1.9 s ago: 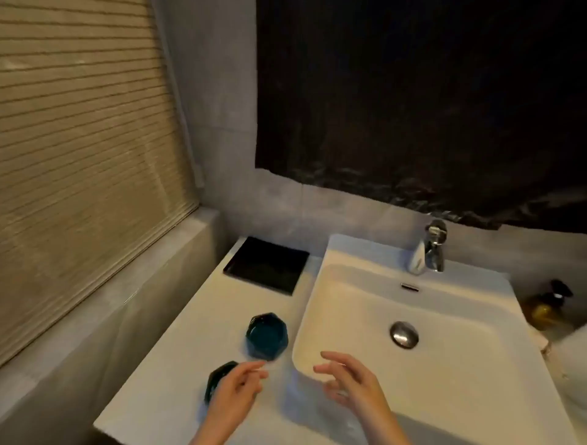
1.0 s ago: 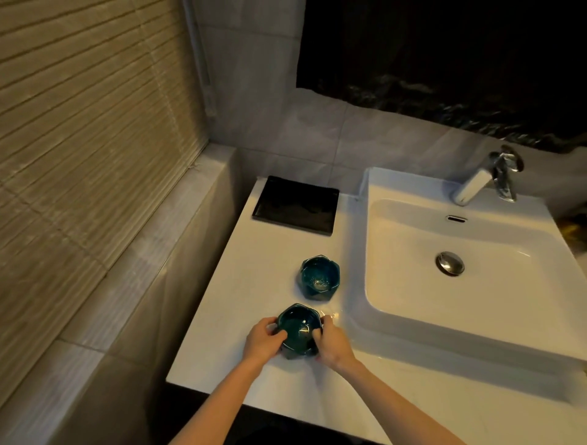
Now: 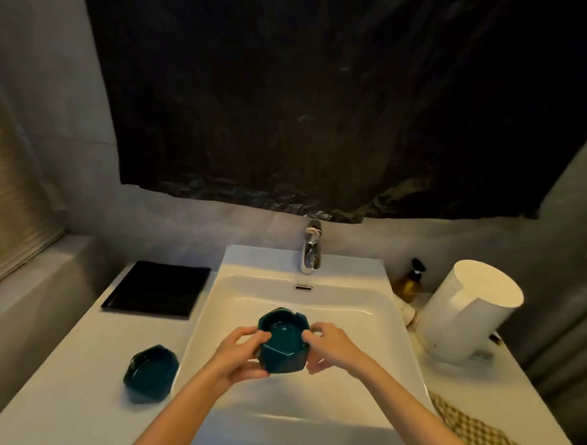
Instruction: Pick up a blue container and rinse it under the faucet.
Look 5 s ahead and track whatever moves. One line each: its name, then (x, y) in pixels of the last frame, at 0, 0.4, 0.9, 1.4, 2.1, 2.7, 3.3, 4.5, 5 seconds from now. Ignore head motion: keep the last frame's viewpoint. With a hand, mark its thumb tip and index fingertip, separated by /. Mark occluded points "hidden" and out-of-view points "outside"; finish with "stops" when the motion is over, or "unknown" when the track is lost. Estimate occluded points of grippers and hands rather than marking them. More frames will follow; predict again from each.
teal faceted ceramic container: (283, 340) (313, 325) (303, 308) (303, 310) (304, 288) (300, 285) (305, 292) (305, 301) (305, 300)
left hand: (272, 338)/(266, 333) (303, 334)/(294, 303) (297, 324)/(292, 296) (299, 319)/(294, 294) (301, 284)/(298, 281) (297, 282)/(295, 276) (297, 284)/(297, 280) (298, 288)/(298, 274) (297, 289)/(295, 272)
right hand: (304, 333)/(300, 332) (322, 331)/(323, 308) (315, 313)/(316, 291) (318, 301)/(316, 288) (324, 255)/(320, 239) (316, 235)/(305, 218) (329, 257)/(324, 247) (306, 318)/(301, 291) (311, 314)/(307, 298)

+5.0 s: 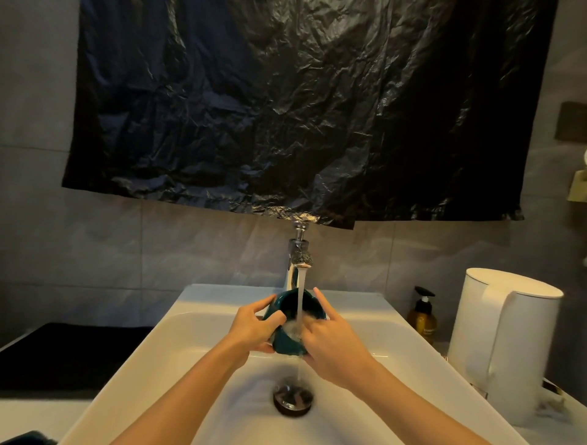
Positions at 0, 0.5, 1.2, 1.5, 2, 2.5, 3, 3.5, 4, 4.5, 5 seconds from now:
teal faceted ceramic container: (295, 322) (292, 322) (293, 321) (289, 319) (291, 325) (291, 324) (285, 325) (290, 333) (281, 322) (272, 317) (295, 337)
left hand: (283, 313)/(278, 294) (280, 316)/(277, 295) (280, 318)/(280, 300) (278, 313)/(274, 300) (284, 309)/(277, 295) (281, 304)/(276, 287) (276, 303)/(270, 290) (286, 308)/(282, 299) (280, 304)/(272, 274) (268, 298)/(255, 275) (292, 309)/(291, 318)
right hand: (305, 356)/(296, 331) (298, 350)/(274, 333) (291, 347)/(273, 335) (307, 361)/(304, 350) (285, 354)/(292, 344) (283, 353)/(277, 340) (294, 351)/(290, 345) (283, 367)/(273, 336) (322, 322)/(312, 324) (322, 325)/(306, 316) (289, 375)/(285, 335)

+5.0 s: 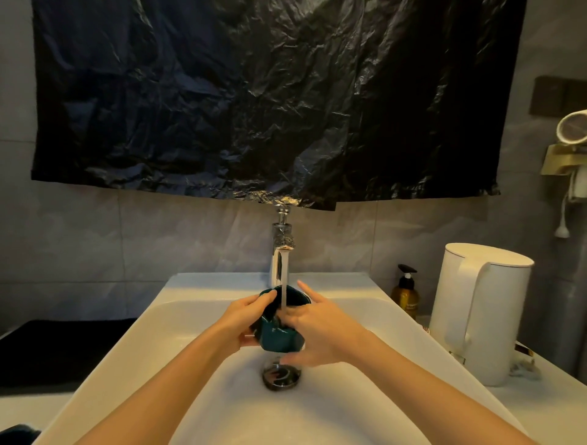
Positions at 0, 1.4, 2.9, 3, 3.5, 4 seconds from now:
teal faceted ceramic container: (281, 318) (268, 310) (271, 308) (275, 299) (271, 306) (268, 313)
left hand: (277, 292)/(276, 301) (262, 287)/(255, 270) (264, 285)/(257, 270) (271, 286)/(259, 268) (255, 289)/(257, 273) (256, 291)/(260, 279)
right hand: (275, 354)/(271, 317) (285, 340)/(282, 333) (280, 347)/(287, 331) (270, 331)/(279, 319) (273, 331)/(263, 323) (282, 341)/(263, 327)

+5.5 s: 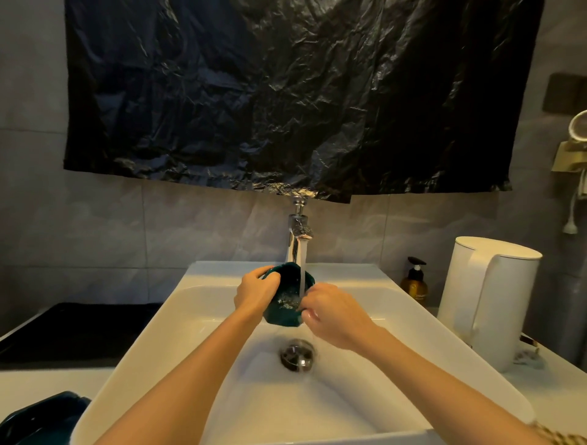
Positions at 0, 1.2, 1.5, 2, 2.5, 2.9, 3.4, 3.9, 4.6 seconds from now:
teal faceted ceramic container: (287, 295) (293, 326) (304, 308) (313, 301) (299, 295) (306, 296) (310, 312) (313, 306) (307, 277)
left hand: (276, 275)/(278, 267) (290, 300)/(292, 302) (289, 293)/(297, 288) (303, 301)/(310, 291) (297, 275)/(287, 287) (312, 284)/(292, 287) (304, 282)/(301, 285) (303, 281)/(297, 294) (288, 286)/(296, 286)
right hand: (303, 307)/(302, 315) (311, 309)/(300, 301) (316, 292)/(309, 294) (329, 281)/(327, 283) (313, 290)/(308, 279) (323, 286)/(318, 279) (323, 289)/(325, 290) (326, 287)/(328, 287) (320, 280)/(325, 259)

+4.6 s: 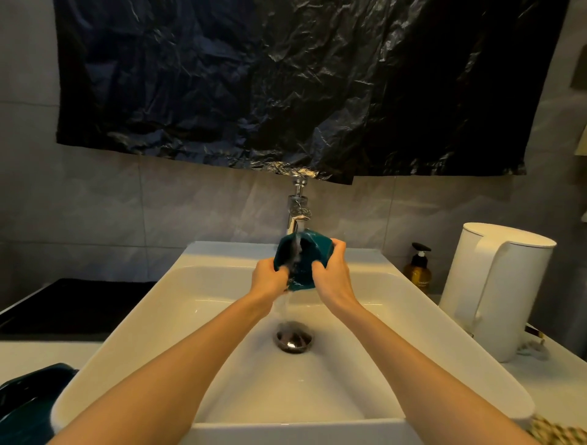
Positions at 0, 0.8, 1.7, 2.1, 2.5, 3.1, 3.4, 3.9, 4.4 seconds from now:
teal faceted ceramic container: (304, 260) (286, 267) (308, 264) (300, 257) (294, 267) (307, 279) (313, 277) (311, 278) (306, 280)
left hand: (284, 268)/(293, 269) (271, 271)/(263, 251) (292, 266)/(288, 271) (288, 238)/(298, 244) (289, 244)/(294, 251) (299, 234)/(313, 252) (320, 259)/(323, 258) (315, 258)/(320, 266) (308, 251)/(311, 257)
right hand: (317, 263)/(323, 242) (291, 282)/(286, 279) (323, 271)/(326, 259) (305, 266)/(314, 255) (303, 247)/(292, 257) (307, 246)/(286, 273) (317, 248)/(296, 274) (313, 247)/(296, 277) (308, 245)/(292, 275)

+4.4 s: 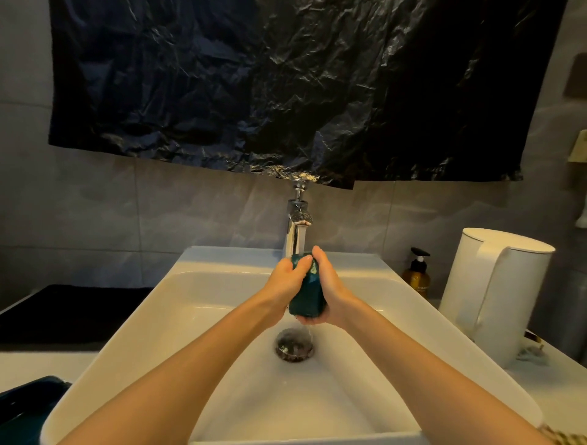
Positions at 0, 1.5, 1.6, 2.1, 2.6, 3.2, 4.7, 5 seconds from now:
teal faceted ceramic container: (307, 286) (306, 281) (304, 283) (305, 282) (301, 284) (305, 286) (294, 275) (307, 283)
left hand: (309, 256)/(312, 262) (311, 255)/(316, 257) (310, 254)/(316, 258) (318, 257)/(317, 255) (306, 249)/(314, 258) (311, 254)/(318, 260) (290, 239)/(305, 248) (312, 254)/(317, 262)
right hand: (309, 250)/(292, 280) (311, 248)/(290, 270) (311, 250)/(291, 269) (312, 249)/(292, 267) (308, 248)/(293, 256) (311, 244)/(291, 262) (289, 254)/(291, 232) (305, 249)/(290, 272)

